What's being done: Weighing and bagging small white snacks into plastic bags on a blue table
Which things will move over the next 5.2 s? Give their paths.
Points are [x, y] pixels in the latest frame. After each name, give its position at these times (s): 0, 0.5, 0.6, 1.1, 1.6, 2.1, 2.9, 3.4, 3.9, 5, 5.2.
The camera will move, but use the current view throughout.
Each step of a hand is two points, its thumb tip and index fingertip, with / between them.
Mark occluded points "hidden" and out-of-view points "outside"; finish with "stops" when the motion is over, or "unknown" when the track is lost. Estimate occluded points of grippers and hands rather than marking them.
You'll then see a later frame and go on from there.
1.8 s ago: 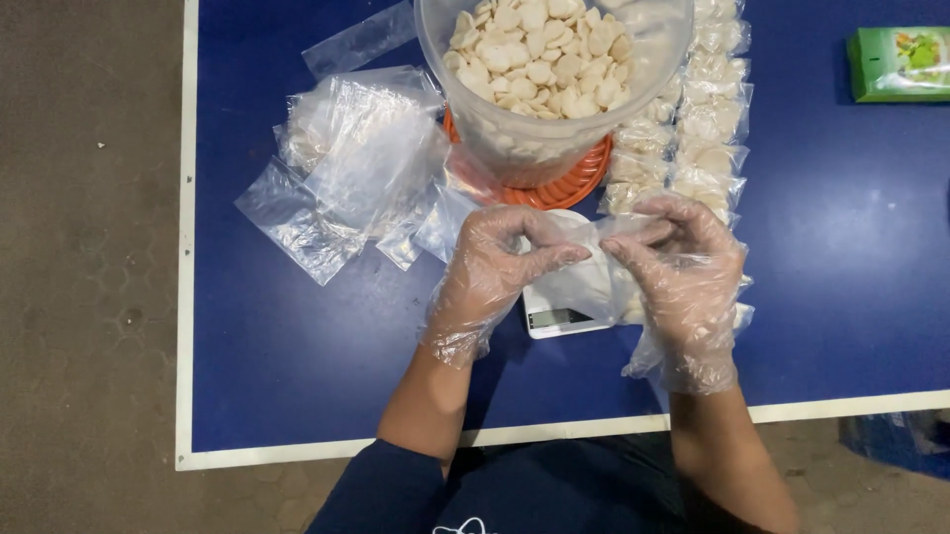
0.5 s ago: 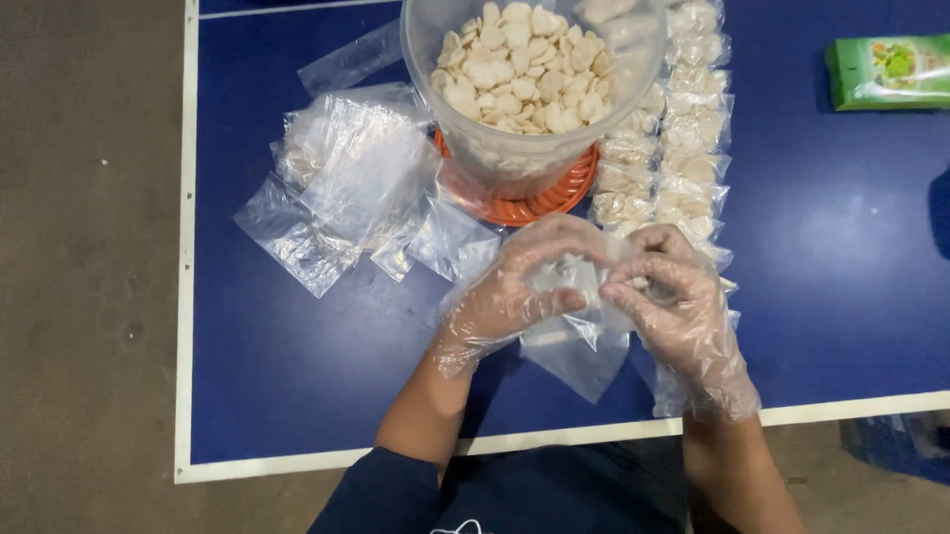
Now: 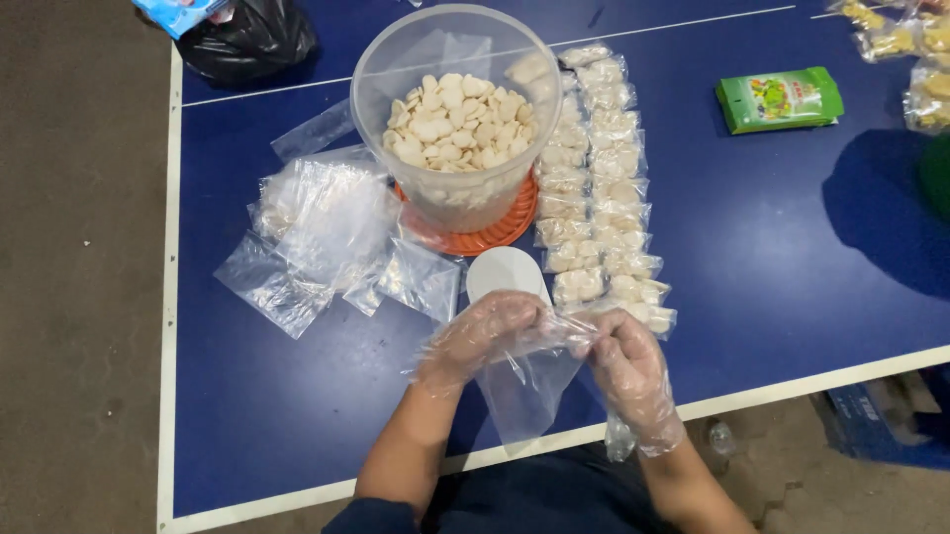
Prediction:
small clear plastic bag: [527, 383] [527, 456] [527, 449] [540, 432] [515, 411] [498, 419] [502, 425] [510, 412] [440, 312] [403, 239] [404, 235]
left hand: [541, 306]/[549, 332] [536, 324]/[535, 349] [542, 326]/[546, 341] [609, 367]/[595, 356] [558, 399]/[569, 359] [543, 421]/[559, 356] [525, 427]/[560, 374] [538, 420]/[562, 355] [469, 316]/[458, 269] [425, 228]/[386, 197] [427, 226]/[390, 195]
right hand: [598, 336]/[592, 342] [544, 375]/[531, 372] [552, 381]/[536, 380] [562, 445]/[526, 405] [528, 387]/[518, 386] [518, 420]/[499, 410] [524, 420]/[495, 403] [532, 382]/[508, 395] [567, 316]/[554, 307] [481, 186]/[440, 121] [476, 193]/[474, 128]

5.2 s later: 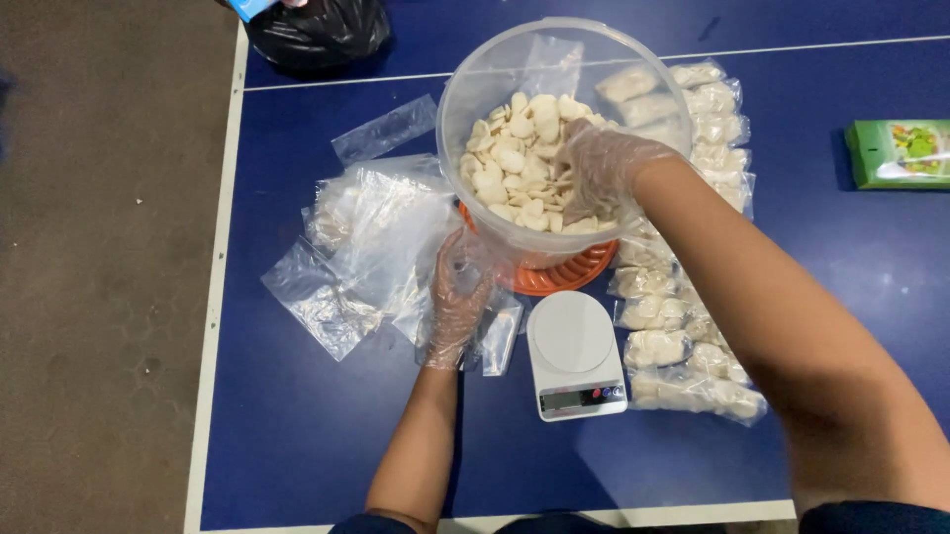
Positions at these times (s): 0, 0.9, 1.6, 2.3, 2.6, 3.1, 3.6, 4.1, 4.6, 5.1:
small clear plastic bag: [471, 274] [473, 271] [470, 272] [472, 276] [474, 272] [478, 271] [484, 277] [492, 289] [505, 295] [499, 294]
handful of white snacks: hidden hidden hidden hidden hidden hidden [574, 138] [617, 173] [535, 298] [520, 301]
left hand: [497, 267]/[461, 229] [498, 270]/[461, 231] [497, 272]/[461, 229] [498, 274]/[463, 230] [502, 273]/[467, 230] [503, 273]/[470, 231] [508, 278]/[473, 237] [517, 289]/[485, 247] [530, 296]/[507, 258] [523, 294]/[499, 256]
right hand: [560, 241]/[565, 162] [562, 182]/[566, 173] [560, 207]/[555, 189] [561, 213]/[553, 191] [560, 219]/[548, 193] [555, 219]/[559, 182] [565, 162]/[553, 137] [601, 172]/[604, 162] [532, 299]/[542, 288] [517, 316]/[510, 271]

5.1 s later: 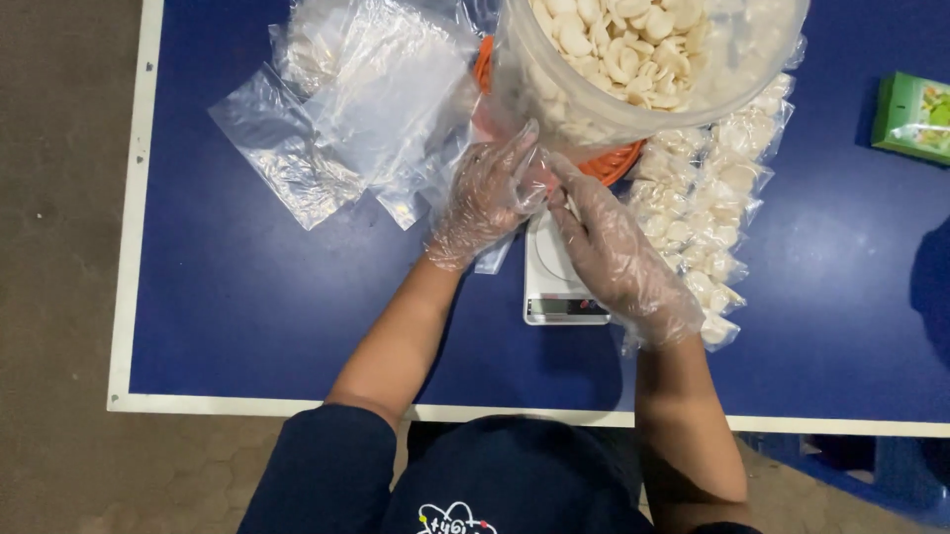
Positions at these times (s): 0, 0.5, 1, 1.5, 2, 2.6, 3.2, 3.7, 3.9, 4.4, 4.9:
small clear plastic bag: [530, 178] [528, 180] [532, 182] [518, 178] [520, 175] [522, 179] [512, 171] stops
handful of white snacks: [554, 190] [538, 190] [521, 189] [512, 184] hidden hidden hidden hidden hidden hidden hidden
handful of white snacks: hidden hidden hidden hidden hidden hidden hidden [607, 79] [610, 75] [605, 64] [627, 20]
left hand: [550, 186]/[537, 133] [547, 188]/[535, 128] [558, 218]/[532, 134] [540, 188]/[518, 143] [542, 190]/[515, 137] [551, 201]/[531, 140] [531, 172]/[512, 129] stops
right hand: [556, 205]/[554, 151] [525, 232]/[523, 177] [536, 223]/[529, 204] [525, 196]/[522, 195] [554, 168]/[531, 159] [527, 170]/[506, 171] [619, 130]/[576, 19] [623, 101]/[595, 85] [616, 108]/[599, 82] [607, 61]/[595, 62] [618, 34]/[604, 27]

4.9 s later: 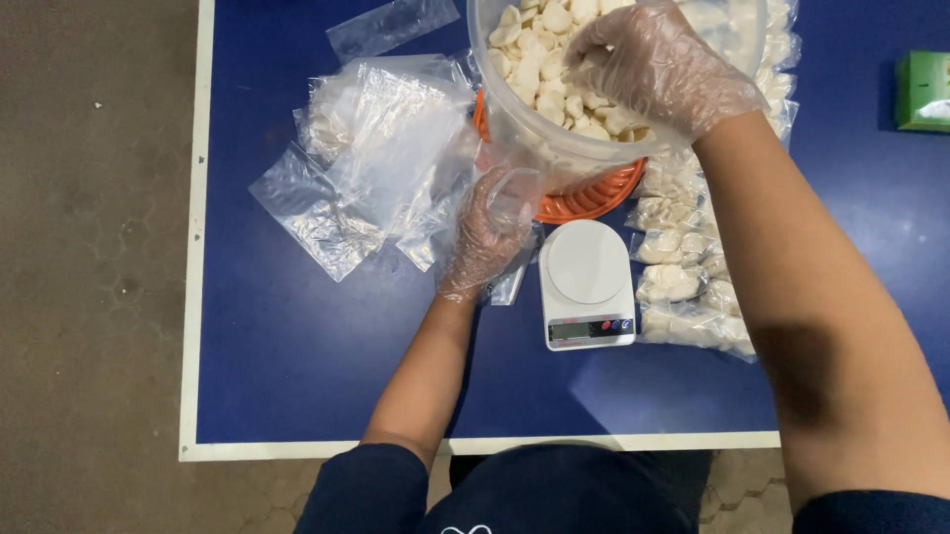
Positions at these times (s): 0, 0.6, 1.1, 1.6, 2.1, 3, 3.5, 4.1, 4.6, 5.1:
small clear plastic bag: [511, 205] [515, 210] [511, 215] [508, 219] [507, 213] [509, 210] [509, 210] [514, 212] [513, 213] [497, 231]
handful of white snacks: [591, 59] [638, 93] [503, 206] [508, 207] [504, 208] [507, 206] [507, 206] [513, 207] [511, 208] hidden
handful of white snacks: hidden hidden hidden hidden hidden [556, 68] [561, 51] [608, 55] [529, 193] hidden
right hand: [585, 73]/[571, 68] [610, 107]/[622, 82] [535, 209]/[518, 184] [527, 199]/[493, 187] [568, 72]/[555, 45] [555, 77]/[573, 101] [555, 57]/[578, 75] [595, 64]/[606, 59] [556, 193]/[554, 172] [512, 214]/[463, 198]

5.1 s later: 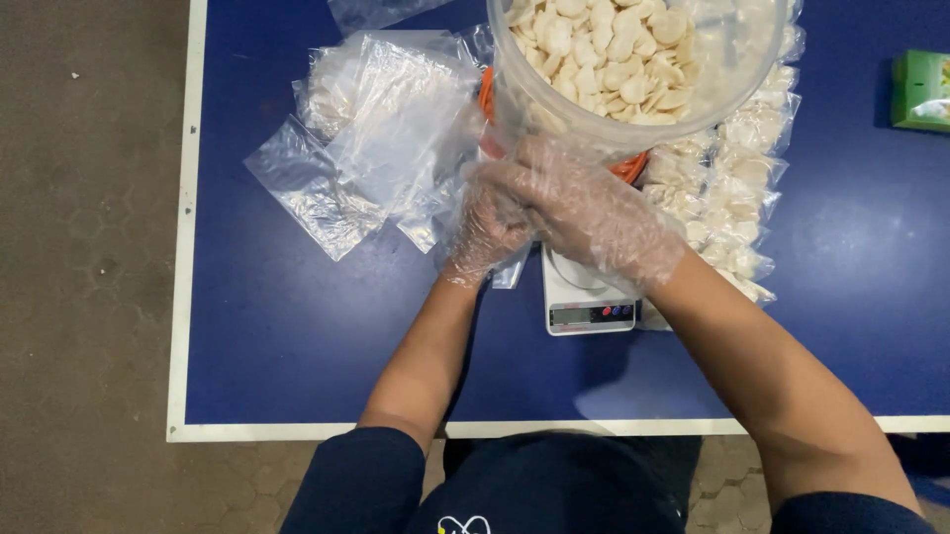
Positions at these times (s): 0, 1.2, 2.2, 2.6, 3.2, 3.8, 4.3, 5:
small clear plastic bag: [505, 211] [517, 184] [512, 181] [515, 183] [522, 205] [518, 194] [516, 184] [513, 182]
handful of white snacks: hidden [581, 88] [588, 41] outside [552, 193] [523, 188] [521, 178] hidden
left hand: [536, 199]/[517, 158] [530, 193]/[514, 151] [530, 192]/[511, 148] [534, 199]/[511, 150] [539, 205]/[524, 177] [540, 208]/[511, 154] [534, 195]/[508, 149] [533, 198]/[504, 150]
right hand: [526, 190]/[478, 170] [586, 114]/[573, 76] [585, 50]/[584, 32] outside [561, 195]/[519, 153] [550, 151]/[550, 119] [557, 112]/[547, 104] [590, 56]/[576, 39]

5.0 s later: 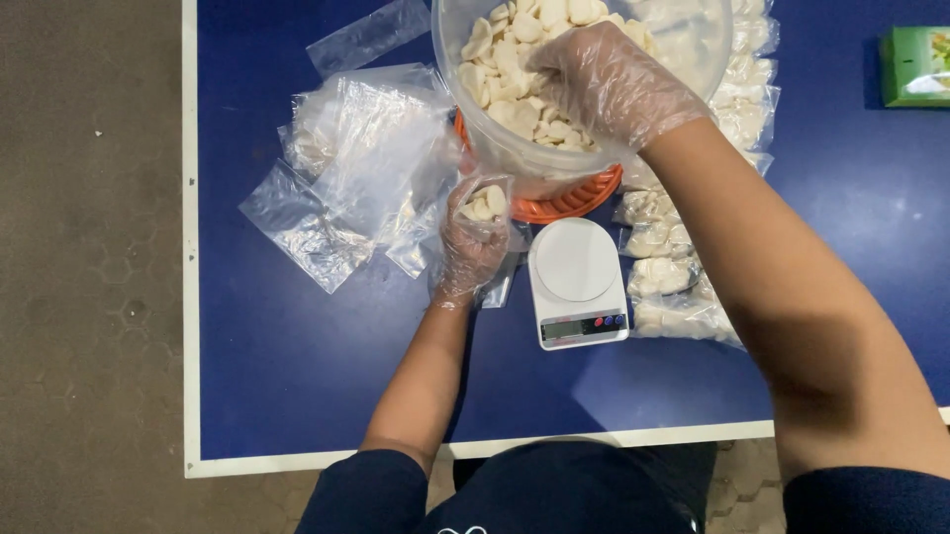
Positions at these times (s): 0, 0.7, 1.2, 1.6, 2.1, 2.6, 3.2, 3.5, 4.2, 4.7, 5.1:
handful of white snacks: [540, 74] [551, 17] [498, 206] hidden hidden hidden hidden hidden hidden hidden hidden
handful of white snacks: hidden hidden hidden hidden [554, 123] [529, 163] [502, 205] [502, 200] hidden hidden hidden
handful of white snacks: hidden hidden hidden hidden hidden hidden hidden hidden [561, 141] [570, 90] [515, 187]
left hand: [505, 221]/[475, 175] [511, 225]/[484, 181] [514, 226]/[490, 183] [513, 226]/[490, 181] [515, 228]/[490, 180] [512, 228]/[486, 181] [517, 233]/[490, 183] [516, 229]/[492, 181] [514, 224]/[488, 179] [513, 222]/[487, 180] [515, 229]/[492, 186]
right hand: [546, 79]/[532, 63] [547, 22]/[560, 25] [517, 205]/[492, 172] [543, 128]/[543, 99] [578, 129]/[561, 139] unknown

